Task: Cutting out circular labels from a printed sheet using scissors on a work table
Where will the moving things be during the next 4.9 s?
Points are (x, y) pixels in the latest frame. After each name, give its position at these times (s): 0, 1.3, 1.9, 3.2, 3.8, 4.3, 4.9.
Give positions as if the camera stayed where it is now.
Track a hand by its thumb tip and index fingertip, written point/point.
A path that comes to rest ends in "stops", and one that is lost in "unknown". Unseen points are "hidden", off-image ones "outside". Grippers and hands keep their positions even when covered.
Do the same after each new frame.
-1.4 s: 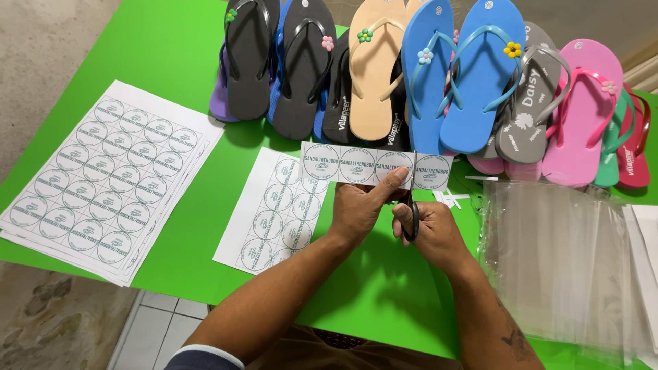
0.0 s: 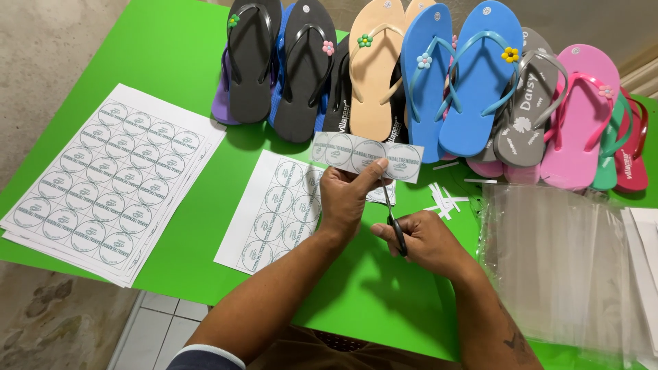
black-handled scissors: (394, 223) (432, 188) (432, 185) (455, 185) (400, 207) stops
strip of printed round labels: (367, 157) (346, 152) (352, 156) (380, 152) (379, 152) (382, 155) (386, 159)
left hand: (389, 161)/(382, 160) (391, 170)/(380, 171) (391, 174)/(378, 181) (394, 158)/(385, 161) (393, 158)/(389, 158) (397, 160)/(396, 165) (399, 166)/(395, 168)
right hand: (372, 225)/(392, 255) (393, 192)/(414, 184) (394, 189)/(411, 183) (438, 174)/(421, 183) (389, 209)/(383, 233) stops

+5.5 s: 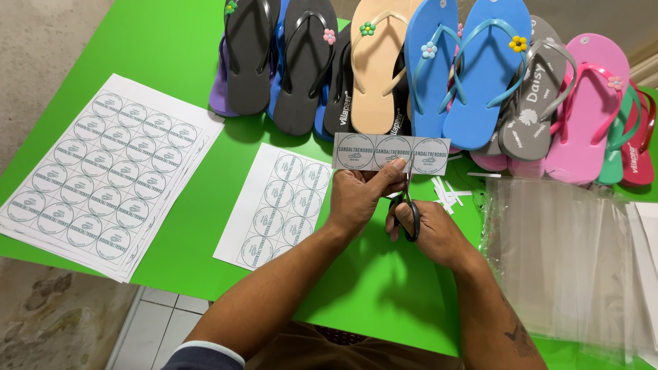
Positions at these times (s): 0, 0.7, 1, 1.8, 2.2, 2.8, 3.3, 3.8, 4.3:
left hand: (404, 162)/(401, 167) (406, 160)/(403, 165) (406, 161)/(401, 166) (406, 158)/(402, 163) (405, 157)/(402, 163) (405, 157)/(401, 159) (406, 156)/(402, 157) (400, 154)/(395, 156) (402, 152)/(393, 150)

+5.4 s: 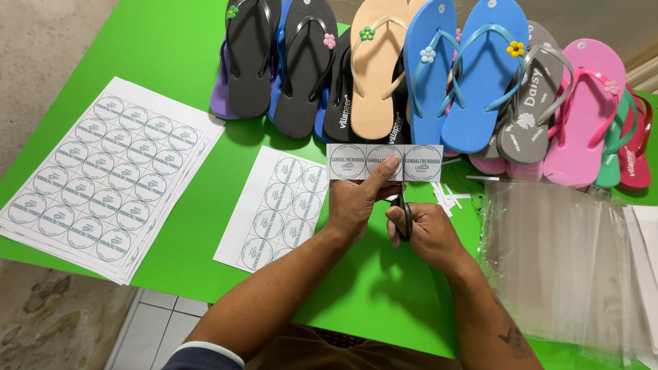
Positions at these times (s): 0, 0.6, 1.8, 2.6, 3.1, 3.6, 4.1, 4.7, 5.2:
black-handled scissors: (403, 203) (405, 204) (408, 201) (407, 202) (401, 205) (475, 190) (454, 182) (435, 181) (426, 180)
strip of printed round labels: (385, 162) (387, 163) (390, 168) (390, 168) (380, 167) (376, 160) (352, 155) (362, 159) (359, 160)
single cut paper label: hidden hidden hidden hidden hidden hidden (398, 176) (386, 188) (390, 189)
left hand: (401, 163)/(392, 157) (403, 164)/(393, 159) (403, 168)/(393, 159) (412, 167)/(402, 168) (407, 170)/(395, 162) (399, 163)/(383, 148) (384, 156)/(376, 145) (395, 168)/(379, 154) (396, 164)/(378, 151)
right hand: (385, 204)/(388, 238) (386, 202)/(390, 238) (389, 201)/(392, 236) (387, 203)/(392, 237) (383, 207)/(393, 241) (426, 177)/(446, 171) (410, 181)/(432, 173) (402, 183)/(423, 176) (393, 183)/(411, 177)

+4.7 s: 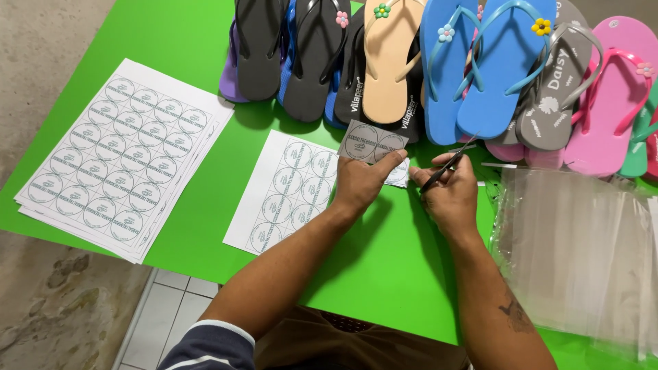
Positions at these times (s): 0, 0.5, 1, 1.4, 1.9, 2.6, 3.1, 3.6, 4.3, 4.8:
black-handled scissors: (447, 166) (438, 166) (456, 172) (482, 169) (423, 185) (415, 190) stops
strip of printed round labels: (372, 143) (369, 144) (392, 148) (416, 140) (401, 120) (422, 144) (422, 144) (422, 144) (420, 143) (418, 141)
left hand: (406, 153)/(390, 139) (407, 148)/(389, 136) (432, 153)/(414, 147) (416, 146)/(406, 151) (392, 127)/(390, 131) (411, 147)/(405, 155) (411, 147)/(406, 154) (412, 148)/(407, 155) (411, 146)/(404, 154) (412, 142)/(405, 151)
right hand: (413, 168)/(436, 161) (404, 169)/(423, 163) (422, 164)/(447, 160) (452, 154)/(478, 154) (417, 181)/(400, 213) (406, 189)/(395, 222) (407, 188)/(394, 221) (407, 187)/(394, 221) (404, 186)/(395, 222) (399, 187)/(396, 224)

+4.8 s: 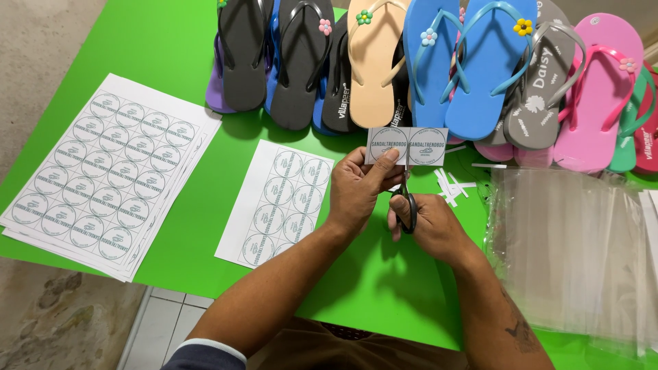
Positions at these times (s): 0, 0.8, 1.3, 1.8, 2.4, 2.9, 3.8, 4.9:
strip of printed round labels: (406, 146) (405, 146) (400, 146) (405, 155) (407, 156) (405, 155) (400, 156) (407, 163)

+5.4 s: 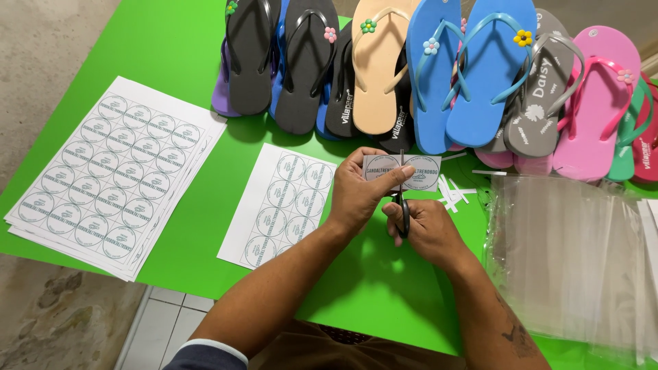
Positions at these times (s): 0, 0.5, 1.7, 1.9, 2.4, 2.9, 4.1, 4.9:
black-handled scissors: (402, 199) (400, 200) (392, 213) (428, 188) (456, 178) (442, 176) (453, 176) (471, 178)
strip of printed round labels: (401, 172) (398, 172) (375, 157) (369, 152) (376, 164) (365, 156) (384, 172) (412, 165)
single cut paper label: hidden hidden hidden hidden (404, 169) (392, 177) (399, 188) (399, 188)
left hand: (410, 170)/(392, 162) (397, 155)/(391, 160) (380, 143)/(363, 144) (373, 139)/(357, 139) (394, 157)/(378, 155) (387, 147)/(374, 149) (408, 176)/(397, 170) (417, 172)/(408, 174)
right hand: (384, 199)/(390, 235) (379, 200)/(387, 234) (371, 219)/(393, 249) (398, 189)/(406, 207) (410, 175)/(431, 170) (400, 182)/(421, 175) (418, 168)/(434, 167) (423, 176)/(449, 166)

